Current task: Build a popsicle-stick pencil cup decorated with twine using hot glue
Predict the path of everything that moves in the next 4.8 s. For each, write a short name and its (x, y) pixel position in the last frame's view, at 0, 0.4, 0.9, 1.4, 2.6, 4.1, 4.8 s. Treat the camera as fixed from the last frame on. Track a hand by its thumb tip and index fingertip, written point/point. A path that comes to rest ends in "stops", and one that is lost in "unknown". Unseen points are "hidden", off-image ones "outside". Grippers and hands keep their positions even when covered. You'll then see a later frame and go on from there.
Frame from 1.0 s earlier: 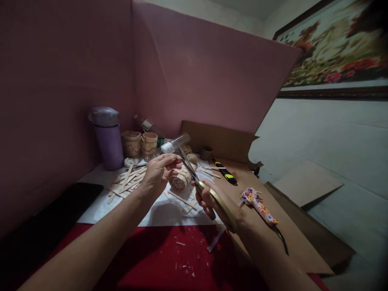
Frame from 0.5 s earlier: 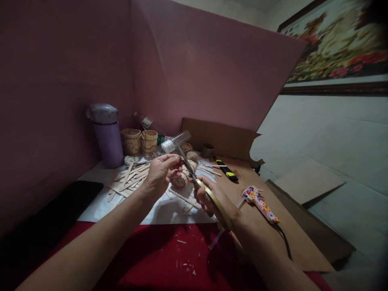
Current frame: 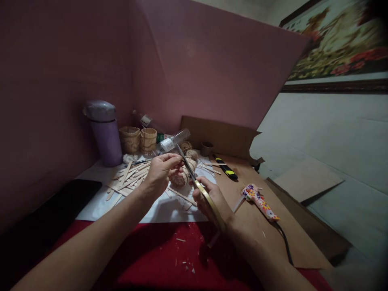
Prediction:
gold-handled scissors: (198, 184) (200, 184) (210, 181) (204, 177) (206, 190) (209, 193) (204, 194)
small cut popsicle-stick piece: (182, 159) (183, 159) (185, 162) (188, 168) (195, 167) (193, 169) (191, 169)
left hand: (186, 158)/(181, 160) (185, 157)/(182, 160) (187, 162)/(185, 164) (190, 166)/(187, 169) (199, 173)/(195, 178) (197, 170)/(193, 172) (194, 169)/(191, 172)
right hand: (190, 188)/(188, 185) (196, 186)/(192, 186) (212, 187)/(210, 184) (200, 175)/(198, 176) (197, 165)/(194, 169) (201, 194)/(205, 200) (191, 199)/(199, 198)

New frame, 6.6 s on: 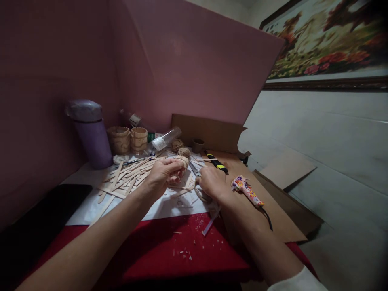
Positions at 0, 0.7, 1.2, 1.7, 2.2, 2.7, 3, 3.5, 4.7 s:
gold-handled scissors: (199, 179) (218, 187) stops
twine-wrapped popsicle-stick cup: (179, 167) (180, 163) (178, 161) (182, 162) (185, 166) (184, 169) (184, 171) stops
small cut popsicle-stick piece: (184, 166) (195, 165) (188, 165) (185, 166) (186, 169) (187, 170) (186, 172) stops
left hand: (188, 164)/(183, 168) (177, 161)/(173, 159) (176, 167)/(169, 158) (182, 158)/(174, 161) (182, 166)/(180, 161) (182, 169)/(185, 166) (185, 170)/(183, 166) (188, 172)/(186, 163) (183, 172)/(186, 165)
right hand: (196, 176)/(197, 178) (192, 161)/(195, 166) (188, 169)/(189, 167) (187, 165)/(187, 167) (188, 169)/(189, 171) (188, 171)/(188, 174) stops

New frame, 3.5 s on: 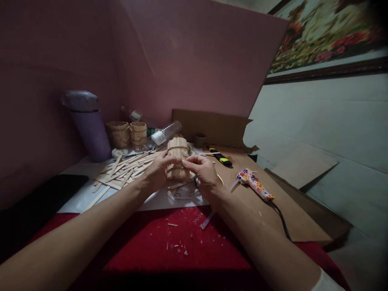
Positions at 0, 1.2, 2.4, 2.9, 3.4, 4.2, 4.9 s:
right hand: (182, 161)/(187, 163) (182, 161)/(185, 164) (182, 161)/(183, 165) (185, 157)/(186, 160) (193, 166)/(186, 165) (185, 162)/(189, 155) (186, 161)/(190, 154)

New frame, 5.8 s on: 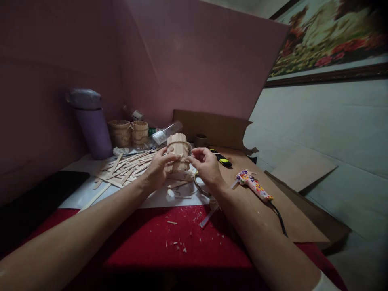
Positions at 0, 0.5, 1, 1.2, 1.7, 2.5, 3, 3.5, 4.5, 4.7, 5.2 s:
gold-handled scissors: (200, 181) (200, 181) (200, 181) (200, 181) (200, 181) (200, 181) (200, 181) (202, 169) (183, 159) (182, 156) (188, 159)
twine-wrapped popsicle-stick cup: (178, 154) (167, 145) (159, 142) (157, 144) (160, 146) (173, 155) (177, 153) stops
small cut popsicle-stick piece: hidden hidden hidden hidden hidden (182, 162) (179, 151) (168, 144) (167, 139) (167, 138) (171, 132)
left hand: (181, 156)/(178, 148) (170, 146)/(168, 143) (163, 139)/(161, 140) (161, 140)/(159, 141) (164, 142)/(162, 144) (178, 157)/(169, 145) (186, 153)/(180, 158) (171, 146)/(168, 146) (171, 141)/(168, 146) (169, 139)/(165, 144) (174, 135)/(171, 141)
right hand: (188, 157)/(192, 152) (190, 165)/(186, 165) (182, 178)/(179, 178) (179, 181)/(175, 180) (172, 192)/(167, 195) (179, 164)/(185, 159) (196, 152)/(194, 154) (201, 171)/(203, 170) (181, 155)/(176, 165) (181, 153)/(175, 163) (191, 154)/(180, 169)

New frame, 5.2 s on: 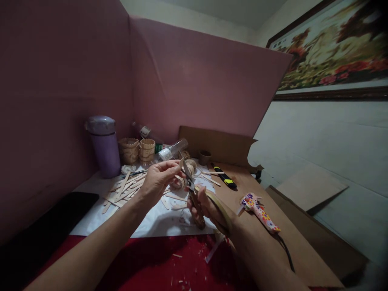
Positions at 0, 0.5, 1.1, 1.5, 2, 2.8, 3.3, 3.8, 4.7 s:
gold-handled scissors: (197, 192) (197, 190) (194, 192) (194, 194) (193, 196) stops
small cut popsicle-stick piece: (181, 163) (175, 162) (181, 171) (181, 171) (181, 171) (181, 171) (181, 172) stops
left hand: (185, 167)/(180, 170) (180, 165)/(173, 168) (185, 171)/(180, 177) (186, 173)/(181, 178) (186, 173)/(181, 178) (186, 173)/(181, 175) (187, 175)/(180, 179) (186, 175)/(181, 178) (183, 175)/(179, 177)
right hand: (201, 187)/(188, 196) (204, 187)/(188, 194) (199, 196)/(190, 207) (193, 198)/(185, 196) (184, 200)/(182, 196) (177, 204)/(183, 196) (180, 198)/(183, 197) (178, 200)/(184, 199) (173, 200)/(183, 199)

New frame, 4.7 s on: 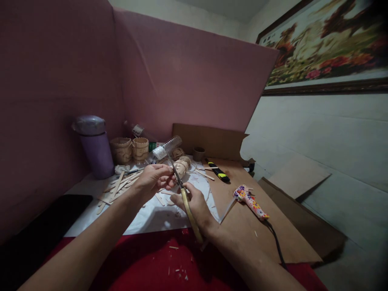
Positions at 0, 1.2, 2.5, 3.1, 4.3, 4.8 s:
gold-handled scissors: (184, 192) (196, 180) (203, 180) (200, 183) (191, 192) (189, 191)
small cut popsicle-stick piece: (173, 171) (180, 177) (185, 187) (183, 191) (175, 169) (174, 169)
left hand: (176, 172)/(173, 174) (182, 175)/(177, 180) (188, 190)/(182, 191) (186, 193)/(182, 193) (178, 169)/(172, 175) (177, 169)/(172, 174)
right hand: (167, 196)/(178, 195) (186, 181)/(185, 183) (187, 182)/(193, 177) (183, 189)/(190, 180) (188, 188)/(179, 192) (186, 192)/(177, 195)

